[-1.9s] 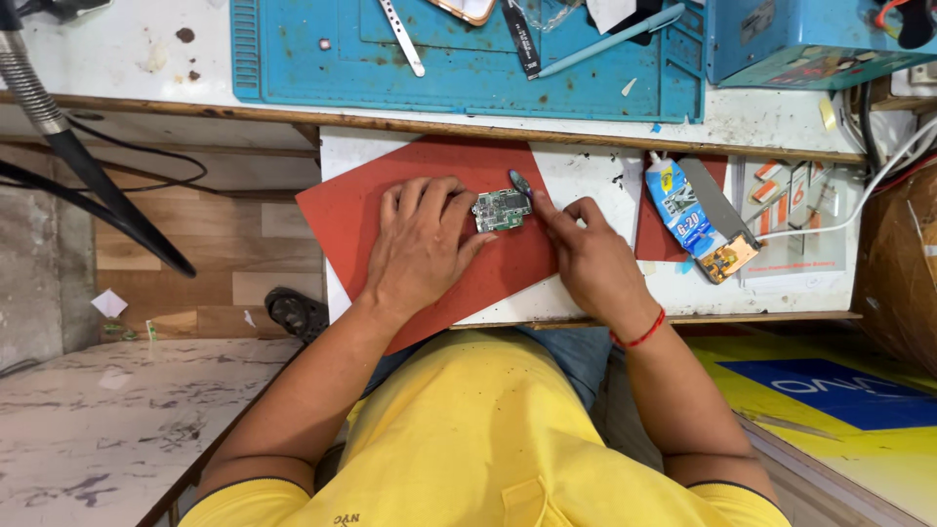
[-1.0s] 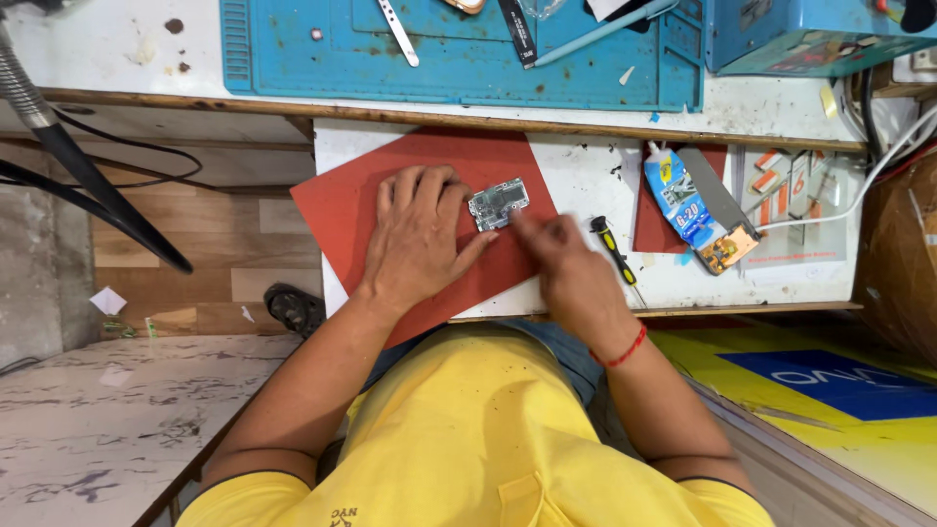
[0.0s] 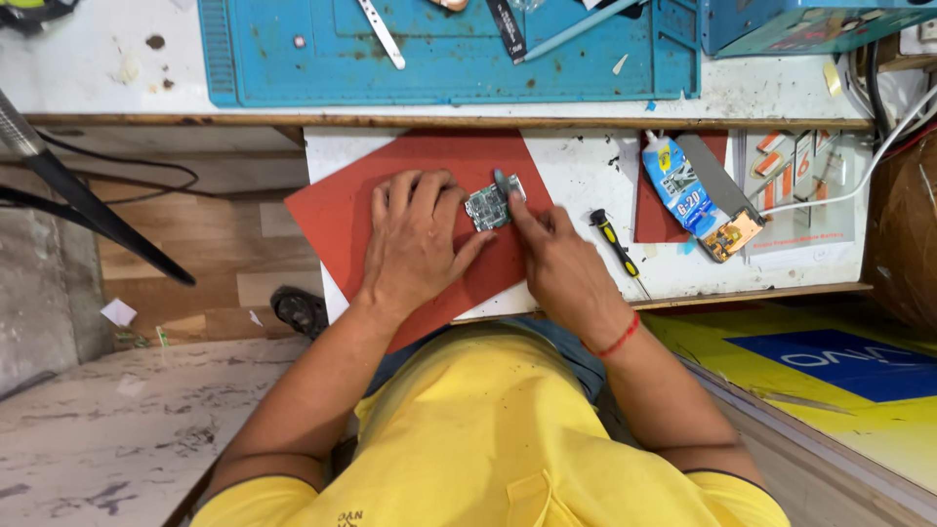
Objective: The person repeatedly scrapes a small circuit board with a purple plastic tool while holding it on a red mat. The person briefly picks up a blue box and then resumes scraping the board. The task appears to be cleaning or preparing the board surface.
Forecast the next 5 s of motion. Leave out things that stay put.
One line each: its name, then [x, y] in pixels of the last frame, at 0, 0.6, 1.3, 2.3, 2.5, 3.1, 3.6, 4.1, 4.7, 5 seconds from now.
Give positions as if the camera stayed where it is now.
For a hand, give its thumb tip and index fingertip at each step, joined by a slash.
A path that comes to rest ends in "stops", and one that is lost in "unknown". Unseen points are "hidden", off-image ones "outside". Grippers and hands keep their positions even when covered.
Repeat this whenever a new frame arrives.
purple and teal toothbrush: [523, 220] [529, 217] [532, 197] [534, 198] [530, 207] [525, 213] [522, 225] [516, 238] [523, 230] [515, 199]

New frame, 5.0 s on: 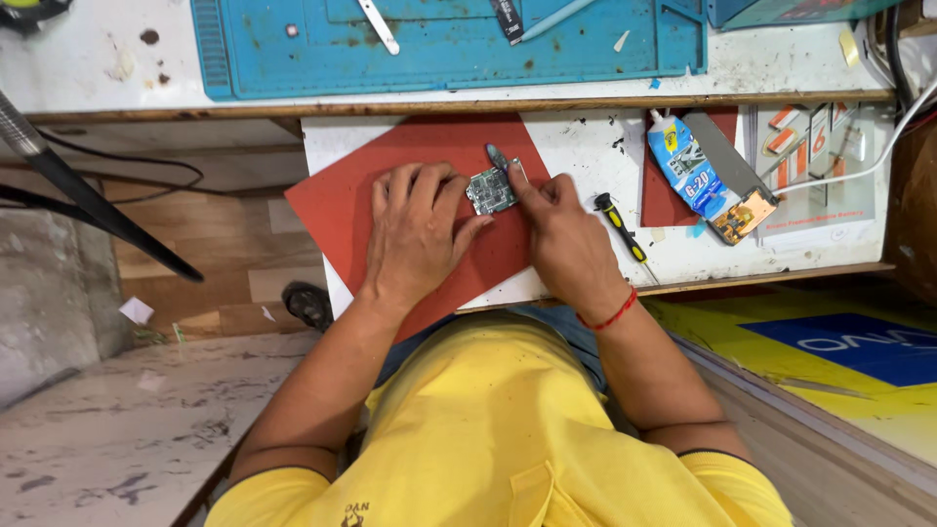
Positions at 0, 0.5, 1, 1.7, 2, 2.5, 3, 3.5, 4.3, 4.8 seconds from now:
purple and teal toothbrush: [520, 186] [526, 191] [524, 216] [526, 211] [510, 229] [514, 224] [530, 215] [546, 191] [536, 193] [536, 181]
right hand: [545, 232]/[513, 184] [553, 227]/[513, 177] [550, 227]/[512, 183] [548, 234]/[512, 184] [545, 247]/[503, 198] [550, 242]/[506, 196] [557, 252]/[517, 199] [562, 235]/[529, 186] [547, 227]/[516, 181] [553, 219]/[523, 172]

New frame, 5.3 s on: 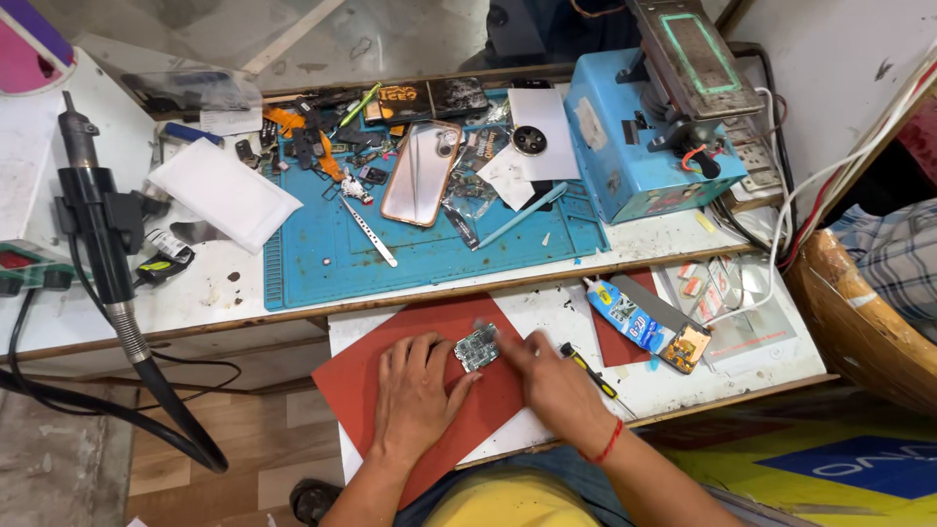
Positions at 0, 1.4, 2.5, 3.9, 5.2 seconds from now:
purple and teal toothbrush: [511, 348] [507, 366] [521, 344] [516, 363] [514, 371]
right hand: [525, 375]/[496, 339] [531, 395]/[494, 357] [538, 376]/[502, 343] [536, 397]/[499, 356] [531, 389]/[494, 353]

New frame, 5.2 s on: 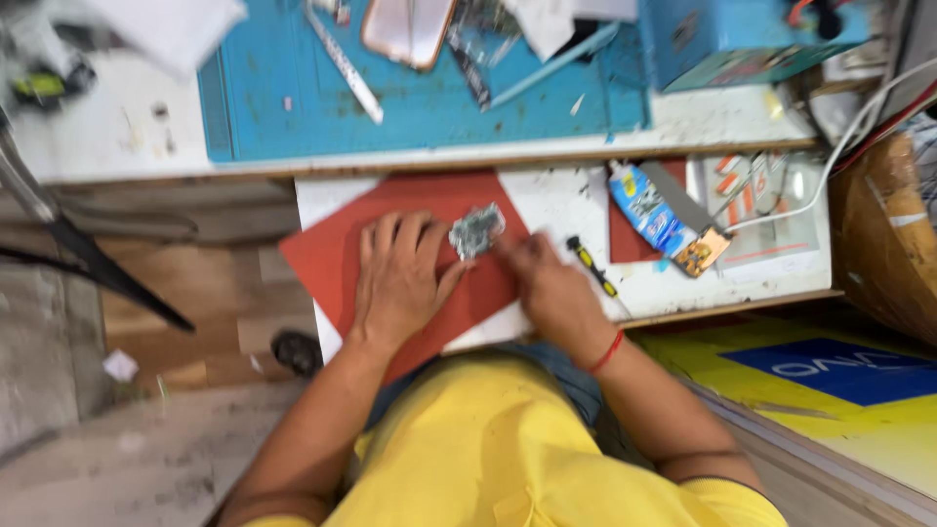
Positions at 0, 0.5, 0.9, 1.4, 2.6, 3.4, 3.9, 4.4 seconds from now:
purple and teal toothbrush: [509, 252] [512, 247] [499, 253] [492, 268] [496, 253] [488, 260] [493, 259] [526, 234]
right hand: [524, 272]/[490, 230] [524, 271]/[494, 224] [522, 275]/[487, 228] [526, 279]/[485, 236] [518, 270]/[488, 232] [517, 273]/[487, 233] [519, 267]/[490, 230] [557, 270]/[529, 226]

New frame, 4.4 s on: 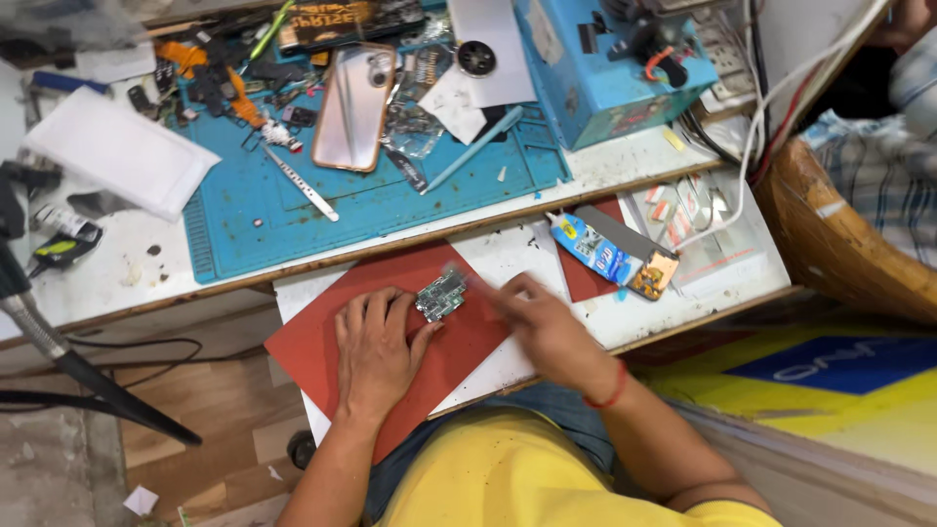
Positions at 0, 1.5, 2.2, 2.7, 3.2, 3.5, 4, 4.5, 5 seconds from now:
purple and teal toothbrush: [488, 293] [478, 294] [478, 298] [485, 297] [485, 297] [472, 303] [467, 303] [479, 303] [479, 303]
left hand: [437, 327]/[411, 295] [433, 335]/[418, 304] [437, 334]/[426, 306] [433, 335]/[427, 313] [430, 335]/[423, 314] [427, 333]/[420, 315] [429, 333]/[414, 301] [433, 333]/[418, 304] [429, 331]/[422, 307]

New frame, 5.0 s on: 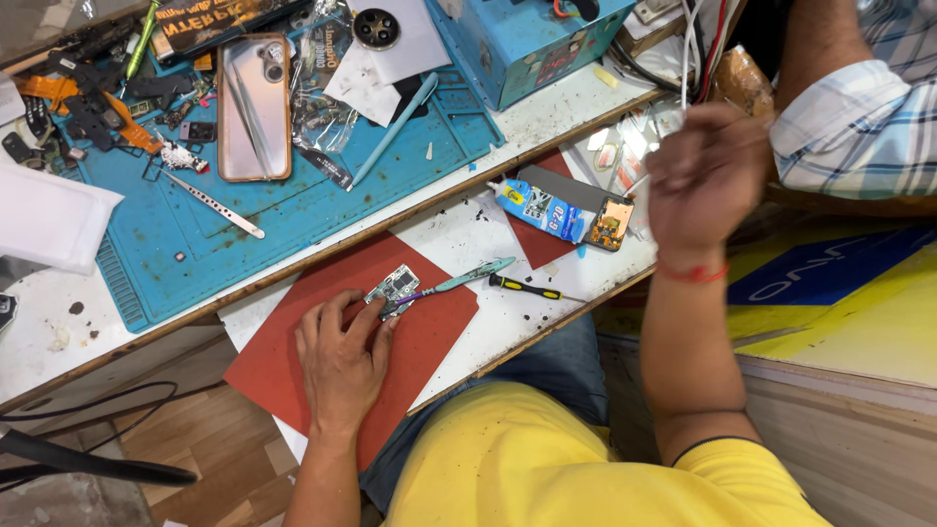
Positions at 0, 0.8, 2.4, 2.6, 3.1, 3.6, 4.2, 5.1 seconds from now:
blue smartphone: hidden hidden hidden hidden [675, 17] [429, 223] [399, 291] [519, 179]
left hand: [394, 323]/[381, 301] [390, 319]/[380, 307] [386, 318]/[379, 301] [386, 318]/[380, 302] [388, 319]/[381, 302] [400, 325]/[351, 283] [379, 306]/[360, 298] [374, 313]/[310, 267]
right hand: [738, 139]/[673, 149] [590, 176]/[597, 163] unknown

